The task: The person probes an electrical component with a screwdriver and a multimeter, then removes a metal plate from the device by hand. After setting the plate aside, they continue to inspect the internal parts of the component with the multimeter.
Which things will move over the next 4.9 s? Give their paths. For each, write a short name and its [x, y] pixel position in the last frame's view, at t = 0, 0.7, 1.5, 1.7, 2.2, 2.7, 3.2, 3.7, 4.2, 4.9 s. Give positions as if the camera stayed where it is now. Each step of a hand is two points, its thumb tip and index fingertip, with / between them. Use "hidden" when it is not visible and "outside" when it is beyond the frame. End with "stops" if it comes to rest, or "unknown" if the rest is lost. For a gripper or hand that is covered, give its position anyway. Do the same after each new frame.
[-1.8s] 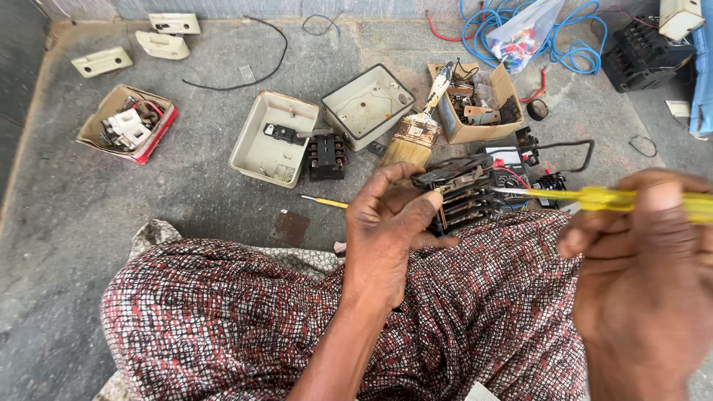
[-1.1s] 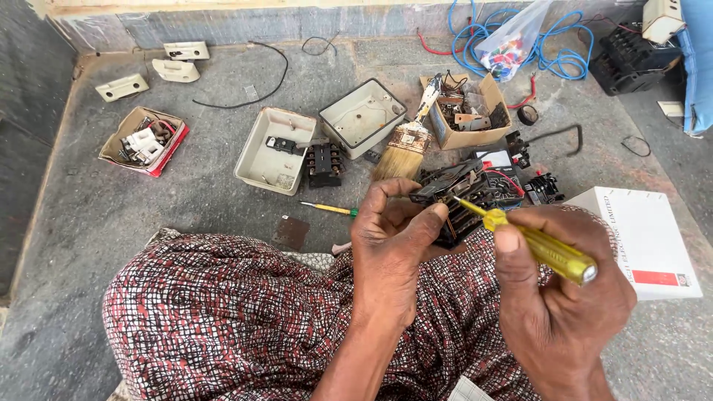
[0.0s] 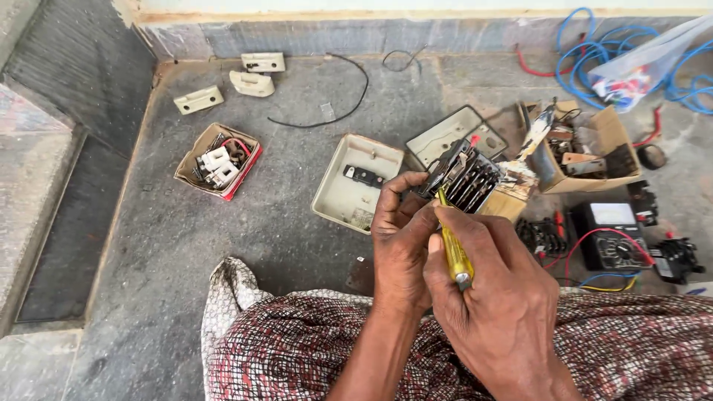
black electrical relay block with wire: [465, 178] [470, 180] [461, 182] [462, 181] [465, 180] [464, 180] [464, 185] [463, 188] [463, 186] [457, 192]
yellow tester screwdriver: [450, 236] [452, 226] [526, 221] [514, 220] [475, 224] [460, 231] [499, 217] [499, 220] [465, 231] [498, 214]
right hand: [435, 247]/[449, 207] [433, 243]/[450, 198] [528, 221]/[531, 202] [516, 218]/[520, 199] [459, 226]/[470, 198] [446, 235]/[454, 198] [494, 221]/[489, 196] [495, 225]/[494, 196] [446, 235]/[458, 200] [495, 220]/[484, 192]

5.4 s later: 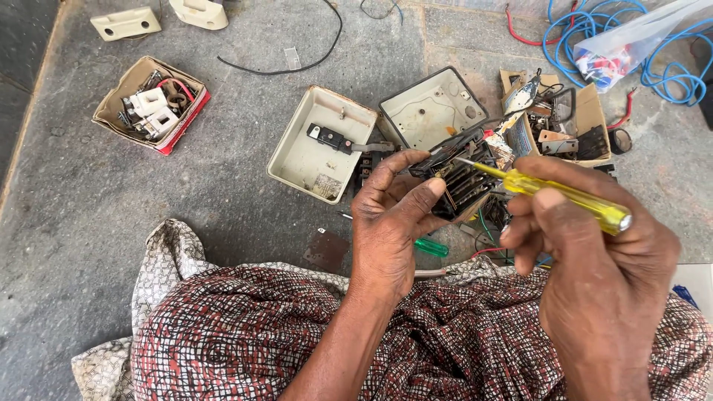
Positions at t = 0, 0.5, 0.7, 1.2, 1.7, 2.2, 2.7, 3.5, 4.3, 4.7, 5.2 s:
yellow tester screwdriver: [541, 190] [517, 186] [521, 187] [531, 191] [509, 196] [494, 208] [499, 201] [520, 200] [532, 197] [513, 193] [494, 192]
right hand: [549, 193]/[533, 165] [508, 193]/[501, 165] [520, 187]/[504, 168] [533, 194]/[521, 169] [500, 206]/[499, 174] [479, 214]/[484, 177] [489, 210]/[481, 176] [520, 206]/[508, 175] [537, 207]/[523, 173] [506, 201]/[490, 170] [487, 194]/[486, 163]

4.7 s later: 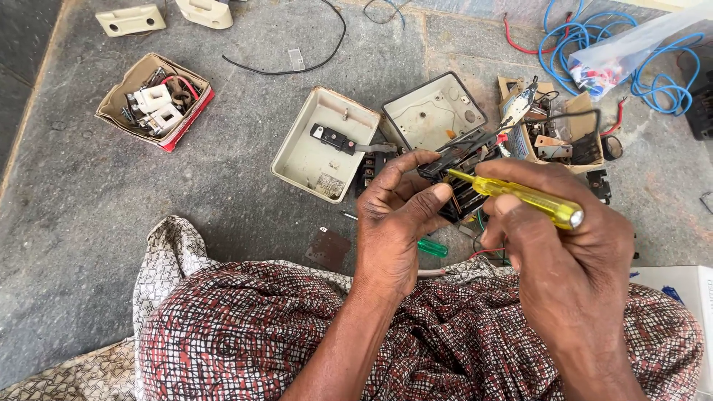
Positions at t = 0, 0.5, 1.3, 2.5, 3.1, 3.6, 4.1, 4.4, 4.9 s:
yellow tester screwdriver: [514, 194] [497, 192] [535, 197] [525, 210] [539, 207] [563, 197] [533, 207] [558, 193] [532, 197]
right hand: [507, 201]/[491, 172] [490, 194]/[489, 165] [536, 197]/[527, 168] [518, 221]/[509, 188] [530, 215]/[518, 181] [573, 193]/[545, 169] [524, 214]/[516, 185] [577, 190]/[548, 169] [523, 197]/[511, 169]

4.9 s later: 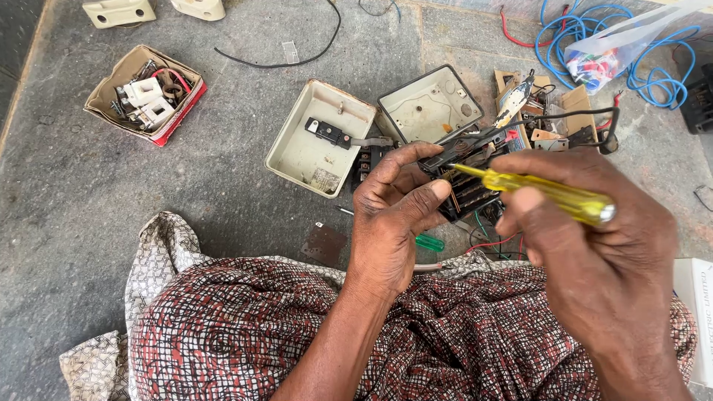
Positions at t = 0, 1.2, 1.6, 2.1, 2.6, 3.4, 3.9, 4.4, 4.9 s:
black electrical relay block with wire: [469, 176] [460, 173] [465, 173] [462, 177] [467, 175] [464, 173] [459, 172] [461, 173] [455, 171]
yellow tester screwdriver: [529, 189] [530, 197] [527, 202] [520, 201] [536, 199] [507, 210] [534, 200] [541, 188] [529, 173]
right hand: [521, 190]/[508, 162] [527, 197]/[517, 170] [525, 205]/[517, 179] [509, 206]/[500, 174] [540, 203]/[527, 171] [493, 213]/[493, 173] [540, 204]/[531, 177] [541, 187]/[527, 161] [537, 177]/[513, 154]

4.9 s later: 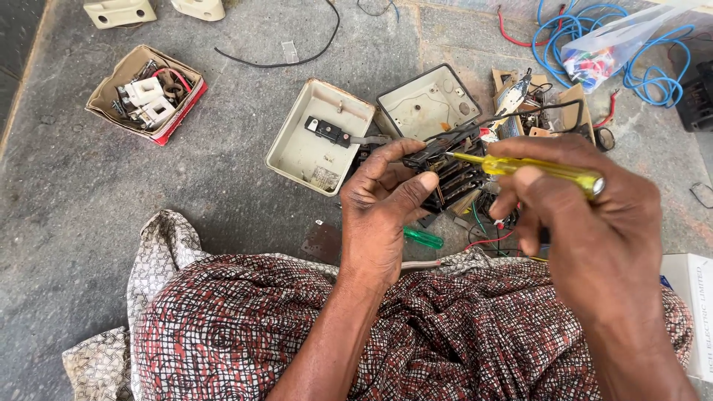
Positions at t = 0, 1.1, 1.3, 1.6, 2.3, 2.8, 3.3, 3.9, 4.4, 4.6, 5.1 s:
black electrical relay block with wire: [450, 168] [446, 162] [450, 160] [449, 161] [447, 159] [450, 161] [442, 148] [430, 117] [431, 114] stops
yellow tester screwdriver: [521, 169] [471, 215] [446, 223] [454, 217] [461, 213] [603, 190] [578, 176] [507, 114] [498, 110] [492, 110] [487, 113]
left hand: [433, 182]/[421, 149] [430, 179]/[417, 146] [428, 182]/[414, 149] [430, 184]/[416, 147] [431, 180]/[418, 145] [417, 173]/[410, 144] [417, 152]/[409, 129] [415, 117]/[410, 97] stops
right hand: [529, 173]/[505, 151] [455, 221]/[469, 180] [430, 235]/[451, 185] [436, 226]/[449, 180] [443, 219]/[454, 177] [667, 223]/[623, 209] [595, 182]/[579, 179] [520, 110]/[513, 104] [501, 108]/[499, 100] [495, 108]/[492, 102] [484, 113]/[483, 105]

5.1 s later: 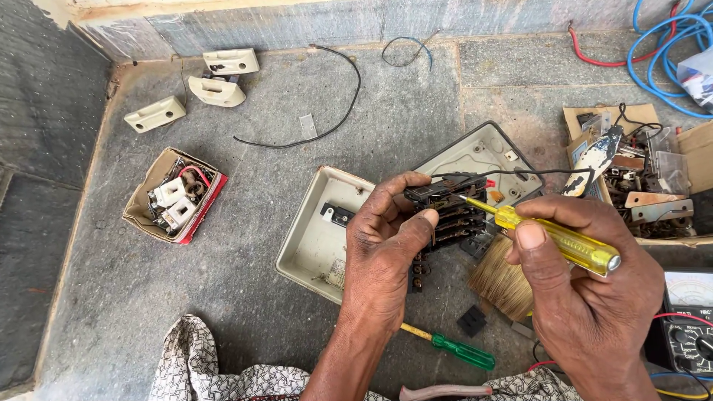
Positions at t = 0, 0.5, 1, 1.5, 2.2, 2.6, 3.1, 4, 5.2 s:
yellow tester screwdriver: [533, 228] [530, 236] [528, 240] [499, 255] [526, 237] [492, 257] [536, 238] [530, 230] [617, 219]
left hand: [433, 220]/[429, 183] [436, 218]/[429, 184] [435, 221]/[429, 184] [444, 219]/[435, 182] [445, 224]/[436, 187] [447, 225]/[436, 188] [442, 222]/[433, 187] [447, 224]/[438, 187] [434, 220]/[429, 184]
right hand: [525, 232]/[528, 210] [521, 237]/[526, 214] [518, 238]/[529, 220] [477, 255]/[493, 228] [511, 241]/[507, 222] [475, 259]/[480, 234] [538, 238]/[526, 222] [526, 230]/[508, 212] [656, 224]/[613, 218]

